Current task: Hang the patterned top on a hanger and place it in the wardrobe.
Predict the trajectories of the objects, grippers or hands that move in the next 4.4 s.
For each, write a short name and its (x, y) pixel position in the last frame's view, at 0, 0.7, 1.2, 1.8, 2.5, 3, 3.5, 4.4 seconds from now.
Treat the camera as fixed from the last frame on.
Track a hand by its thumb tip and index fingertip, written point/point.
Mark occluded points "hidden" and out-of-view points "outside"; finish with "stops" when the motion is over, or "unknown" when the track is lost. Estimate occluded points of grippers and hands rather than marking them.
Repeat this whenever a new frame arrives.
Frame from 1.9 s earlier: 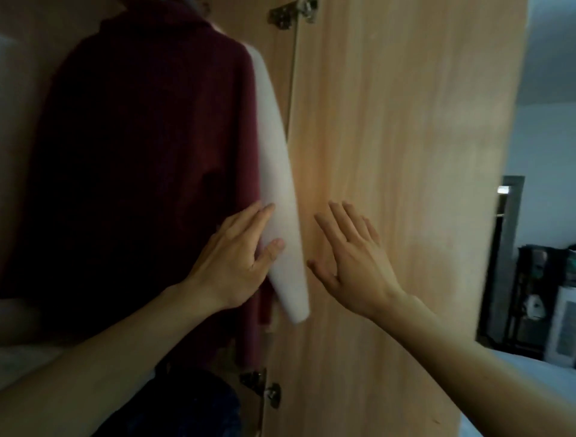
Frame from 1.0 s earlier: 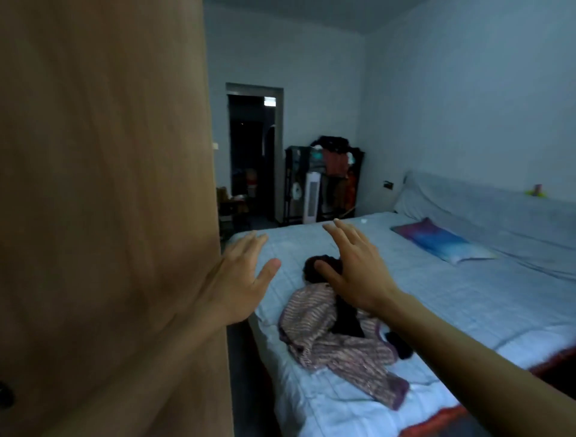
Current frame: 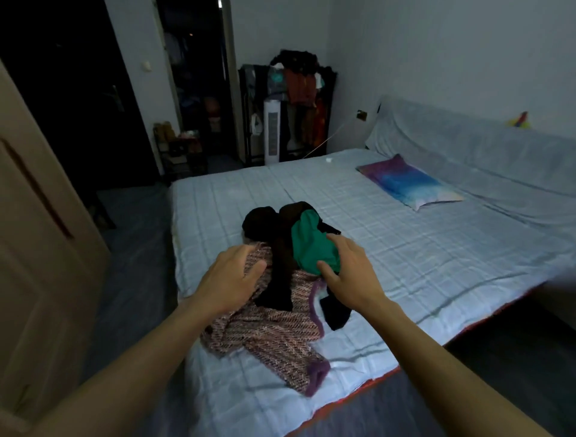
patterned tweed top on a pink hanger: (265, 326) (265, 326) (265, 326) (265, 326) (258, 321) (240, 295) (246, 259) (268, 206)
left hand: (264, 258)/(255, 251) (234, 236)/(228, 238) (207, 255)/(198, 265) (202, 290)/(197, 297) (208, 303)/(200, 301) (192, 267)/(181, 261) (213, 215)/(207, 205) (167, 154)/(154, 143)
right hand: (318, 262)/(328, 235) (254, 219)/(260, 210) (227, 230)/(224, 223) (213, 268)/(206, 264) (219, 276)/(216, 275) (217, 241)/(218, 239) (249, 196)/(249, 195) (234, 124)/(237, 119)

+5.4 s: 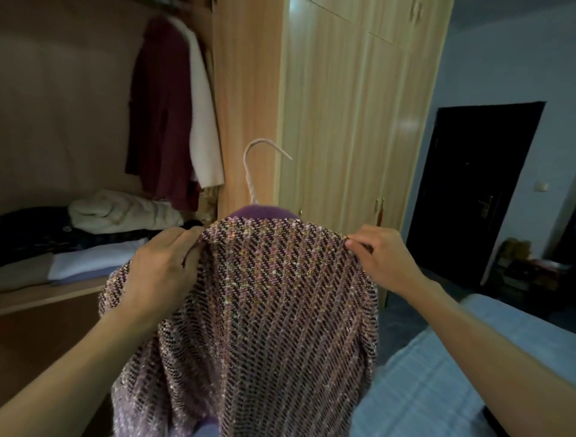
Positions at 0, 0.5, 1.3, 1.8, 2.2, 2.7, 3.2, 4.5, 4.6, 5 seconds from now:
patterned tweed top on a pink hanger: (256, 333) (210, 367) (125, 322) (139, 233) (64, 207) outside (42, 147) outside outside outside
left hand: (196, 239)/(202, 226) (177, 276)/(180, 272) (82, 251)/(89, 243) (62, 193)/(66, 190) outside outside outside outside outside outside
right hand: (348, 239)/(352, 252) (280, 212)/(275, 216) (220, 234)/(229, 238) (190, 186)/(193, 186) (151, 170)/(156, 171) (106, 141)/(111, 141) (93, 109)/(95, 108) (8, 25)/(6, 21) outside outside

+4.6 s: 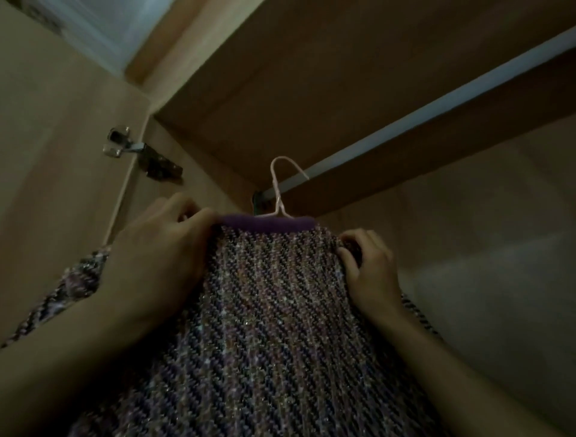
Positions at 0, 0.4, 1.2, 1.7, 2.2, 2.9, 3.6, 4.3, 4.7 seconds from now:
patterned tweed top on a pink hanger: (265, 338) (261, 284) (257, 330) (243, 412) outside outside stops
left hand: (216, 232)/(211, 225) (225, 209)/(226, 206) (259, 299)/(250, 246) outside/(254, 422) outside unknown
right hand: (341, 247)/(339, 242) (316, 219)/(315, 217) (282, 299)/(301, 270) outside/(290, 423) outside unknown

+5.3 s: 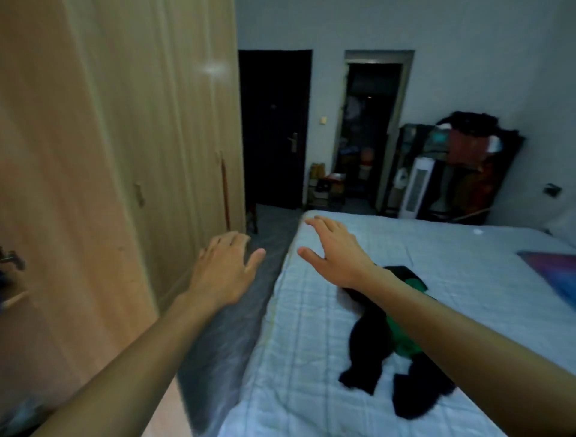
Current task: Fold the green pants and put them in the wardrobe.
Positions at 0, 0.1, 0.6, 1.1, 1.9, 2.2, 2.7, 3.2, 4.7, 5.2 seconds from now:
green pants: (405, 324) (405, 324) (405, 324) (405, 324) (405, 324) (405, 324) (405, 324) (420, 317) (457, 266) (495, 317)
left hand: (261, 251)/(246, 239) (306, 253)/(290, 242) (449, 282)/(425, 269) (461, 270)/(445, 260) (451, 273)/(441, 269) (454, 293)/(447, 289) (451, 319)/(449, 312) (446, 303)/(455, 302) (417, 208)/(427, 202) (398, 237)/(415, 233)
right hand: (299, 245)/(308, 216) (343, 250)/(351, 223) (508, 277)/(510, 260) (514, 280)/(519, 267) (485, 283)/(490, 277) (476, 307)/(481, 304) (450, 329)/(456, 327) (450, 316)/(453, 308) (505, 260)/(505, 258) (556, 270)/(554, 266)

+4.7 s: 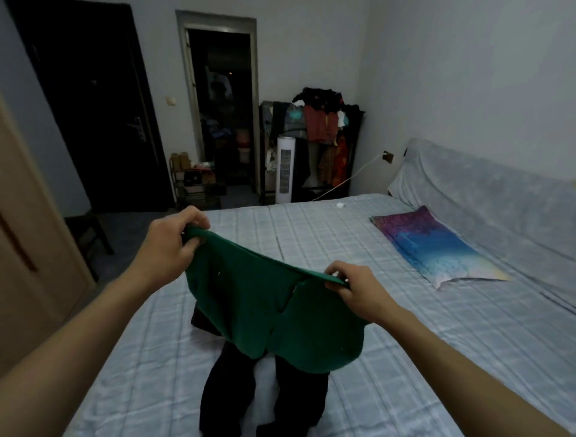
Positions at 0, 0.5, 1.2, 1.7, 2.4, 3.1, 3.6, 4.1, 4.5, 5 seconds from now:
green pants: (275, 306) (324, 419) outside outside outside outside outside outside outside outside
left hand: (198, 238)/(206, 229) (120, 330)/(138, 325) outside outside outside (46, 403)/(36, 405) (28, 409)/(60, 399) outside outside outside
right hand: (327, 284)/(326, 281) (366, 314)/(360, 316) (290, 367)/(287, 364) (267, 303)/(277, 296) (279, 295)/(292, 269) (151, 345)/(166, 348) (74, 435)/(83, 407) (90, 396)/(71, 371) (64, 370)/(51, 345) (77, 344)/(70, 315)

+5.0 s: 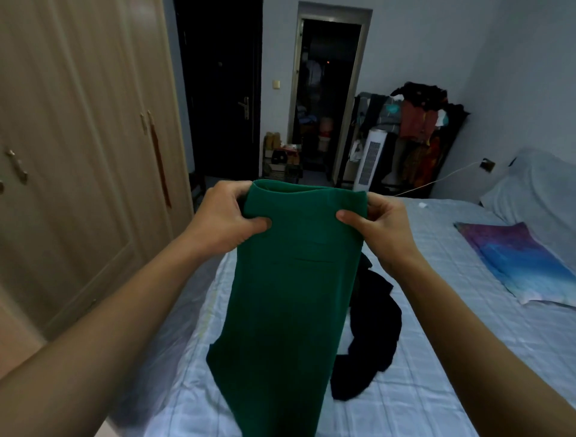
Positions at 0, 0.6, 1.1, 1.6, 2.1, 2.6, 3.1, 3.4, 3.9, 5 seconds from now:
green pants: (288, 306) (286, 193) (272, 229) (254, 337) (263, 329) (266, 336) (264, 359) (264, 359) (264, 360) (268, 321)
left hand: (267, 222)/(274, 194) (265, 139)/(264, 126) (253, 221)/(249, 212) (236, 331)/(235, 318) (249, 316)/(251, 305) (254, 312)/(246, 304) (262, 351)/(258, 336) (261, 354)/(259, 334) (241, 426)/(248, 393) (252, 301)/(251, 295)
right hand: (339, 214)/(340, 198) (311, 140)/(313, 133) (300, 217)/(303, 213) (289, 316)/(290, 311) (286, 307)/(289, 302) (289, 304)/(296, 295) (268, 355)/(274, 337) (269, 358)/(275, 340) (272, 422)/(276, 392) (285, 305)/(287, 295)

